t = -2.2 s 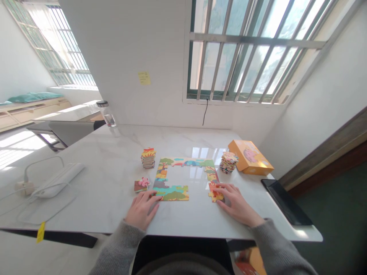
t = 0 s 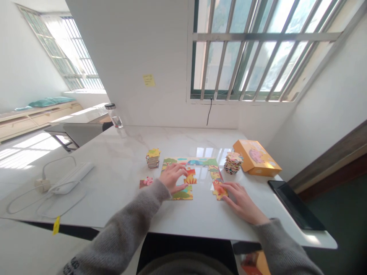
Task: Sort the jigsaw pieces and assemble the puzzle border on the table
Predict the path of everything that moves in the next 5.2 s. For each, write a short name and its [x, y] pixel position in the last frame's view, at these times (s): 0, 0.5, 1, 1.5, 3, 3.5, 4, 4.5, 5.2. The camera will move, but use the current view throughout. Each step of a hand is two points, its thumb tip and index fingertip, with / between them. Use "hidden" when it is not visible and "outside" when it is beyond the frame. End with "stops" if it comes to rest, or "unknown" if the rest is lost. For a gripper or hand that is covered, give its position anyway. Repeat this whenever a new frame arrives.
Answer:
red and yellow jigsaw piece: [190, 177] [211, 194] [212, 193] [211, 191] [207, 192] stops
yellow jigsaw piece: [153, 153] [153, 153] [153, 153] [153, 153] [164, 157] [194, 179] [195, 180] [196, 188] [195, 192]
left hand: [186, 182]/[186, 177] [206, 200]/[207, 192] [207, 200]/[209, 193] [207, 200]/[210, 193] [161, 163]/[161, 157] [189, 186]/[189, 180] [190, 187]/[189, 179] [186, 179]/[187, 178] [190, 193]/[191, 189]
right hand: [224, 196]/[219, 186] [224, 196]/[217, 189] [221, 201]/[211, 192] [220, 203]/[210, 195] [221, 202]/[214, 196] [221, 200]/[214, 195] [197, 186]/[193, 175] [199, 195]/[196, 186] [200, 199]/[197, 192]

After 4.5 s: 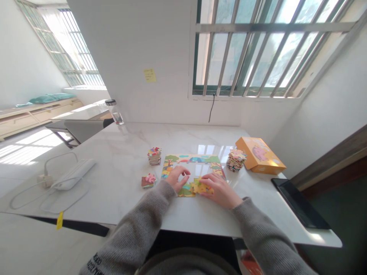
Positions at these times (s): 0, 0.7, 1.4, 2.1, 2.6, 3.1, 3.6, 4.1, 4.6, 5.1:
left hand: [188, 176]/[189, 175] [192, 190]/[193, 186] [193, 197]/[194, 188] [193, 197]/[193, 189] [194, 197]/[195, 189] [195, 197]/[195, 189] [191, 200]/[197, 197] [180, 201]/[184, 198] [169, 191]/[174, 184] [154, 155]/[154, 152]
right hand: [201, 192]/[198, 184] [202, 196]/[199, 189] [216, 194]/[209, 193] [214, 196]/[208, 193] [213, 198]/[207, 191] [213, 199]/[207, 193] [213, 201]/[204, 192] [212, 205]/[202, 195] stops

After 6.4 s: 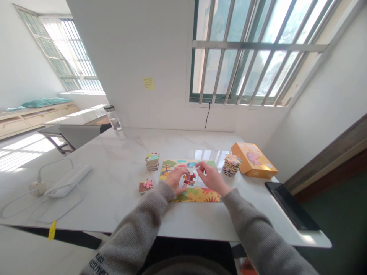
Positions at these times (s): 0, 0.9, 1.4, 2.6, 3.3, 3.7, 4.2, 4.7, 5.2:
red and brown jigsaw piece: [189, 179] [191, 174] [189, 174] [179, 183] [181, 183] [180, 182] [178, 179] [152, 155] [152, 157]
left hand: [183, 184]/[188, 177] [185, 180]/[187, 174] [183, 180]/[186, 175] [177, 189]/[178, 182] [175, 189]/[180, 181] [176, 189]/[178, 180] [173, 185]/[175, 177] [147, 160]/[150, 157] [166, 166]/[169, 163]
right hand: [198, 170]/[195, 169] [195, 173]/[193, 170] [193, 180]/[188, 175] [184, 189]/[181, 181] [186, 181]/[183, 178] [186, 180]/[183, 176] [186, 180]/[184, 171] [187, 183]/[184, 173] [191, 183]/[187, 172]

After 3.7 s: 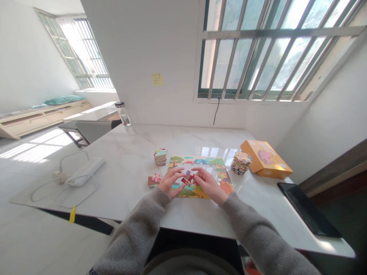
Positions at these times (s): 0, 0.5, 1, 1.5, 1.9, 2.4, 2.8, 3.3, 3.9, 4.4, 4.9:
red and brown jigsaw piece: [188, 178] [186, 174] [160, 150] stops
thick stack of jigsaw pieces: hidden hidden hidden hidden [244, 157] [241, 159] [241, 157] [242, 151] [201, 175] [200, 171] [200, 172]
left hand: [183, 184]/[186, 176] [180, 180]/[182, 173] [155, 155]/[158, 152] [173, 161]/[177, 158] [193, 176]/[196, 176] [193, 177]/[196, 177] [192, 177]/[196, 177] [192, 177]/[196, 177] [196, 180]/[199, 174] [192, 172]/[192, 164] [191, 172]/[193, 168]
right hand: [194, 176]/[191, 172] [194, 176]/[192, 167] [195, 179]/[192, 169] [199, 179]/[195, 168] [232, 165]/[228, 162] [236, 166]/[235, 146] [238, 167]/[233, 154] [238, 160]/[234, 149] [199, 186]/[196, 179] [200, 173]/[197, 167] [204, 170]/[205, 164]

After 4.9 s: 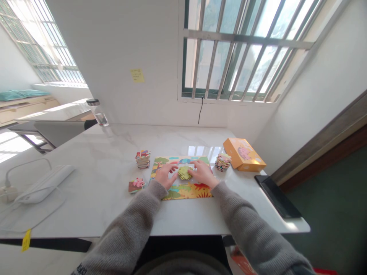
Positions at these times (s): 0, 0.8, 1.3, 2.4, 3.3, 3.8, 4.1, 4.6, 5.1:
thin stack of jigsaw pieces: [224, 158] [223, 159] [197, 167] [181, 169] [188, 168] [223, 160] stops
right hand: [189, 170]/[190, 164] [226, 163]/[229, 160] [197, 174]/[200, 171] [185, 172]/[183, 167] [193, 169]/[193, 167] [229, 160]/[227, 160] [229, 163]/[226, 162] [219, 160]/[216, 153] [201, 163]/[198, 156]

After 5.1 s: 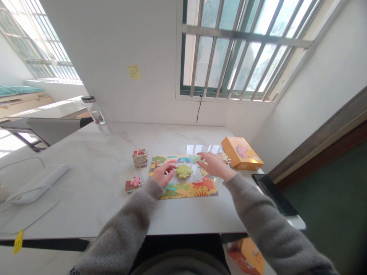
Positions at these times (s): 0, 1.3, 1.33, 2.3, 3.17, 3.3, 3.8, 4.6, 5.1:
red and yellow jigsaw piece: [201, 191] [201, 191] [201, 191] [201, 191] [201, 191] [201, 191] [197, 182] stops
yellow jigsaw piece: [189, 191] [189, 191] [189, 191] [189, 191] [189, 191] [189, 191] [187, 182] stops
thick stack of jigsaw pieces: [183, 172] [183, 162] [182, 162] [180, 178] [191, 213] [191, 213] [191, 213] [191, 213] [178, 201]
jigsaw puzzle border: [179, 175] [179, 175] [179, 175] [179, 175] [180, 175] [179, 175] [179, 167] stops
left hand: [175, 171]/[176, 170] [176, 170]/[176, 167] [175, 168]/[174, 166] [181, 179]/[182, 169] [153, 195]/[160, 194] [150, 195]/[157, 195] [152, 186]/[159, 187] [186, 227]/[190, 193] [172, 208]/[177, 190]
right hand: [199, 161]/[197, 155] [184, 165]/[182, 150] [184, 165]/[181, 152] [185, 173]/[183, 164] [203, 196]/[197, 188] [210, 195]/[203, 188] [206, 185]/[199, 184] [203, 220]/[191, 194] [190, 205]/[177, 185]

